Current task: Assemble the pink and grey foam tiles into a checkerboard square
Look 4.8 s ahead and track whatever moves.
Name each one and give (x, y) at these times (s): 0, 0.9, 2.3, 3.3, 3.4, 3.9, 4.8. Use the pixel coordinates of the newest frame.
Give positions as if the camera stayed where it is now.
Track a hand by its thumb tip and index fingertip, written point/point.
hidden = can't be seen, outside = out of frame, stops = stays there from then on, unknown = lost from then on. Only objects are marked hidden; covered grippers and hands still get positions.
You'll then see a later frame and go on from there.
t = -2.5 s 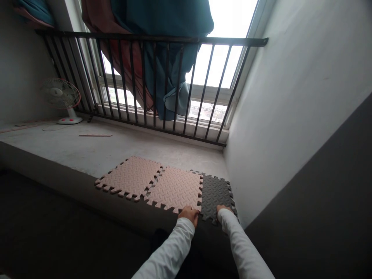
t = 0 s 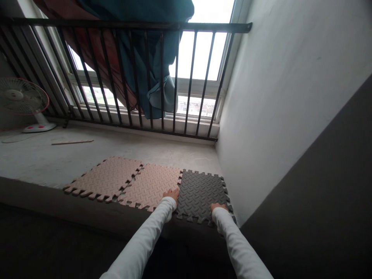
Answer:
grey foam tile: (202, 196) (203, 197) (196, 202) stops
pink foam tile: (106, 178) (106, 178) (108, 177) (201, 188) (201, 186) (198, 167) (201, 160)
left hand: (177, 202)/(181, 194) (184, 186)/(184, 181) (111, 199)/(108, 199) (172, 203)/(165, 191) (170, 203)/(162, 192) (169, 206)/(162, 195) (169, 206)/(163, 195)
right hand: (210, 219)/(211, 209) (214, 221)/(212, 210) (213, 212)/(211, 209) (199, 221)/(206, 204) (192, 217)/(201, 202) (197, 180)/(206, 177) (197, 169)/(207, 168)

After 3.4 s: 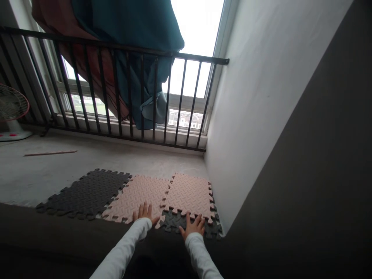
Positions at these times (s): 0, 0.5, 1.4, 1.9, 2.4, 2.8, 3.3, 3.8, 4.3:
pink foam tile: (189, 195) (188, 179) (191, 171) stops
left hand: (158, 215)/(150, 205) (158, 219)/(151, 208) (157, 219)/(151, 207) (157, 220)/(151, 207) (157, 219)/(151, 207) (157, 219)/(151, 207) (157, 219)/(151, 207) (157, 218)/(151, 207) (137, 217)/(139, 207)
right hand: (181, 228)/(189, 212) (186, 190)/(195, 187) (187, 179)/(196, 178) (186, 180)/(195, 178) (178, 185)/(181, 180) (174, 186)/(181, 181) (170, 184)/(175, 180) (191, 185)/(201, 184) unknown

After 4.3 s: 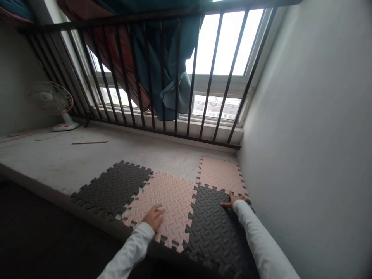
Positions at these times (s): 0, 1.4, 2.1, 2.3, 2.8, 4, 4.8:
grey foam tile: (115, 188) (180, 163) stops
left hand: (156, 224)/(159, 210) (194, 177)/(195, 175) (199, 182)/(197, 180) (203, 185)/(197, 177) (198, 189)/(196, 180) (172, 180)/(172, 175) (165, 183)/(161, 175)

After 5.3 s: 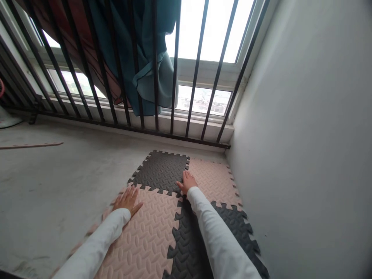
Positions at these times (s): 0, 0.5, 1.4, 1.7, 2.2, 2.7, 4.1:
pink foam tile: (139, 234) (139, 234) (139, 234) (139, 234) (139, 234) (139, 234) (134, 224)
left hand: (141, 201)/(137, 189) (141, 202)/(137, 190) (140, 203)/(136, 190) (140, 204)/(136, 191) (140, 203)/(136, 190) (140, 202)/(137, 189) outside/(143, 277)
right hand: (178, 182)/(184, 172) (175, 177)/(183, 176) (178, 165)/(187, 161) (182, 157)/(191, 153) (182, 164)/(190, 155) (185, 213)/(197, 196) outside

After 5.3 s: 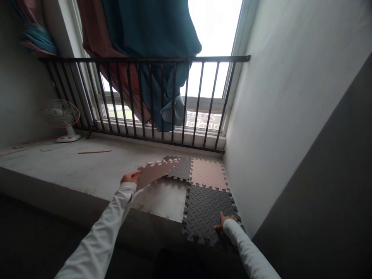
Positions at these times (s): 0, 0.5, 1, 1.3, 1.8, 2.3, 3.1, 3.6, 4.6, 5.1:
pink foam tile: (156, 172) (128, 151) (176, 170) (176, 170) (172, 155) (131, 188) (130, 193) (130, 194) (121, 186) (120, 186)
grey foam tile: (180, 168) (180, 168) (180, 168) (170, 176) (171, 157) (131, 191) (130, 197) (130, 198) hidden hidden
left hand: (137, 171)/(137, 173) (137, 160)/(135, 156) (183, 183)/(183, 181) (182, 181)/(181, 181) (171, 156)/(169, 155) (125, 208)/(127, 203) (125, 216)/(125, 215) (124, 219)/(127, 208) (120, 205)/(121, 200) (185, 186)/(185, 182)

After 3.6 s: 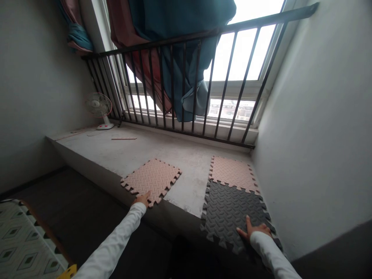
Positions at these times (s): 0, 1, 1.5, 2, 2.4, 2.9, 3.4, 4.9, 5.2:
pink foam tile: (152, 180) (144, 172) (143, 172) (143, 172) (143, 172) hidden hidden hidden hidden
pink foam tile: (233, 174) (233, 174) (233, 174) (236, 167) (203, 148) (146, 167) (145, 167) (121, 172) (74, 186)
left hand: (146, 202)/(149, 192) (143, 189)/(144, 184) (205, 180)/(205, 175) (216, 168)/(218, 168) (181, 145)/(181, 144) (144, 181)/(146, 178) (156, 185)/(158, 183) (145, 195)/(146, 190) (130, 238)/(136, 229)
right hand: (237, 226)/(249, 216) (237, 228)/(249, 218) (235, 231)/(248, 218) (236, 233)/(248, 218) (236, 230)/(249, 218) (236, 226)/(250, 218) (235, 227)/(248, 218) (287, 261)/(288, 266) (269, 249)/(272, 250)

